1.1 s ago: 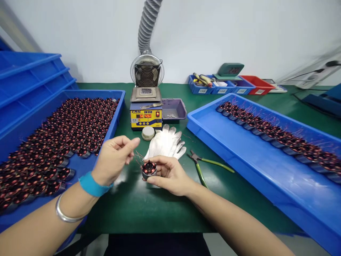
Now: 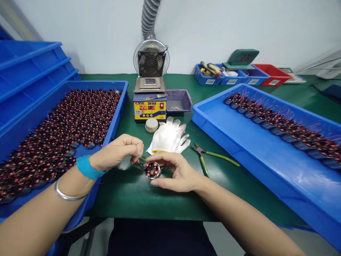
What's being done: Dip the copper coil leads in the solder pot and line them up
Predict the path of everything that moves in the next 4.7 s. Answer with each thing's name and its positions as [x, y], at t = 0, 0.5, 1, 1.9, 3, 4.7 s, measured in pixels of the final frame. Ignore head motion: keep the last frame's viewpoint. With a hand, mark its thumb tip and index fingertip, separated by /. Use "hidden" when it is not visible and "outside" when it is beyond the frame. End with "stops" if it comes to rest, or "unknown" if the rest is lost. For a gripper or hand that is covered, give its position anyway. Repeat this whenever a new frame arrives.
copper wound coil: [152, 170] [156, 117] [149, 65] [147, 70] [251, 113] hidden
left hand: [142, 153]/[133, 160] [150, 144]/[146, 146] [150, 161]/[147, 155] [150, 164]/[148, 155] unknown
right hand: [151, 186]/[145, 162] [152, 122]/[153, 111] [144, 60]/[148, 62] [142, 68]/[147, 70] [251, 111]/[248, 105] [138, 184]/[137, 172]

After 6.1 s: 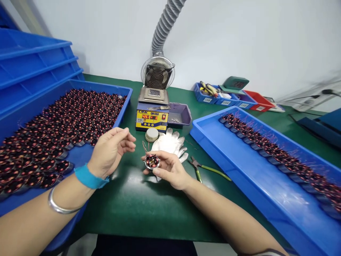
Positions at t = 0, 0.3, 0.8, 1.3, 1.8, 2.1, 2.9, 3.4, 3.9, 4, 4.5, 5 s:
copper wound coil: [152, 162] [154, 162] [155, 165] [156, 160] [165, 82] [161, 80] [161, 84] [164, 77] [164, 81] [164, 82] [162, 85] [165, 83]
left hand: [135, 132]/[132, 136] [149, 154]/[149, 150] [151, 152]/[149, 152] [136, 130]/[132, 132] [152, 170]/[147, 158] [151, 176]/[147, 161] [150, 179]/[148, 164] stops
right hand: [153, 173]/[147, 154] [157, 171]/[148, 155] [160, 173]/[149, 158] [157, 169]/[151, 151] [163, 71]/[163, 81] [157, 69]/[159, 78] [158, 74]/[159, 81] [162, 66]/[162, 75] [163, 71]/[162, 79] [162, 72]/[162, 79] [160, 74]/[161, 81] [164, 73]/[163, 81]

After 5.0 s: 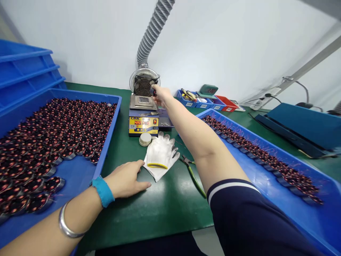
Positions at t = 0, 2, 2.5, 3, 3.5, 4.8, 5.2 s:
copper wound coil: [153, 92] [258, 156] hidden hidden hidden hidden hidden
copper wound coil: hidden hidden hidden hidden [89, 153] [144, 159] [144, 162]
right hand: [152, 83]/[152, 90] [244, 157]/[250, 153] [272, 173]/[278, 174] unknown

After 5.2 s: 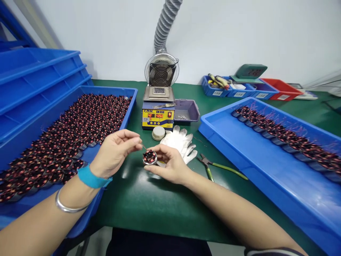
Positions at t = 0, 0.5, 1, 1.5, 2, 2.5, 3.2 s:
copper wound coil: [150, 157] [150, 158] [153, 155] [151, 158] [151, 158] [147, 168] [156, 151]
left hand: [140, 137]/[136, 135] [147, 152]/[144, 150] [144, 143]/[141, 140] [148, 154]/[149, 145] [149, 151]/[147, 149] [145, 143]/[138, 149] [132, 128]/[129, 133]
right hand: [143, 172]/[146, 155] [145, 172]/[147, 154] [146, 169]/[150, 151] [146, 173]/[148, 157] [146, 171]/[147, 156] [144, 177]/[143, 164] [150, 164]/[149, 142]

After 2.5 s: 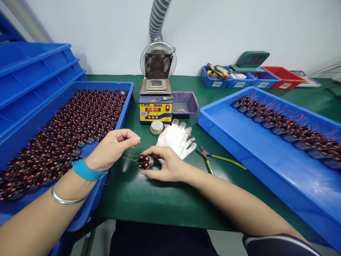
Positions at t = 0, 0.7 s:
copper wound coil: [145, 162] [153, 145]
left hand: [142, 138]/[135, 143] [128, 123]/[126, 128]
right hand: [143, 172]/[141, 159] [147, 158]/[146, 136]

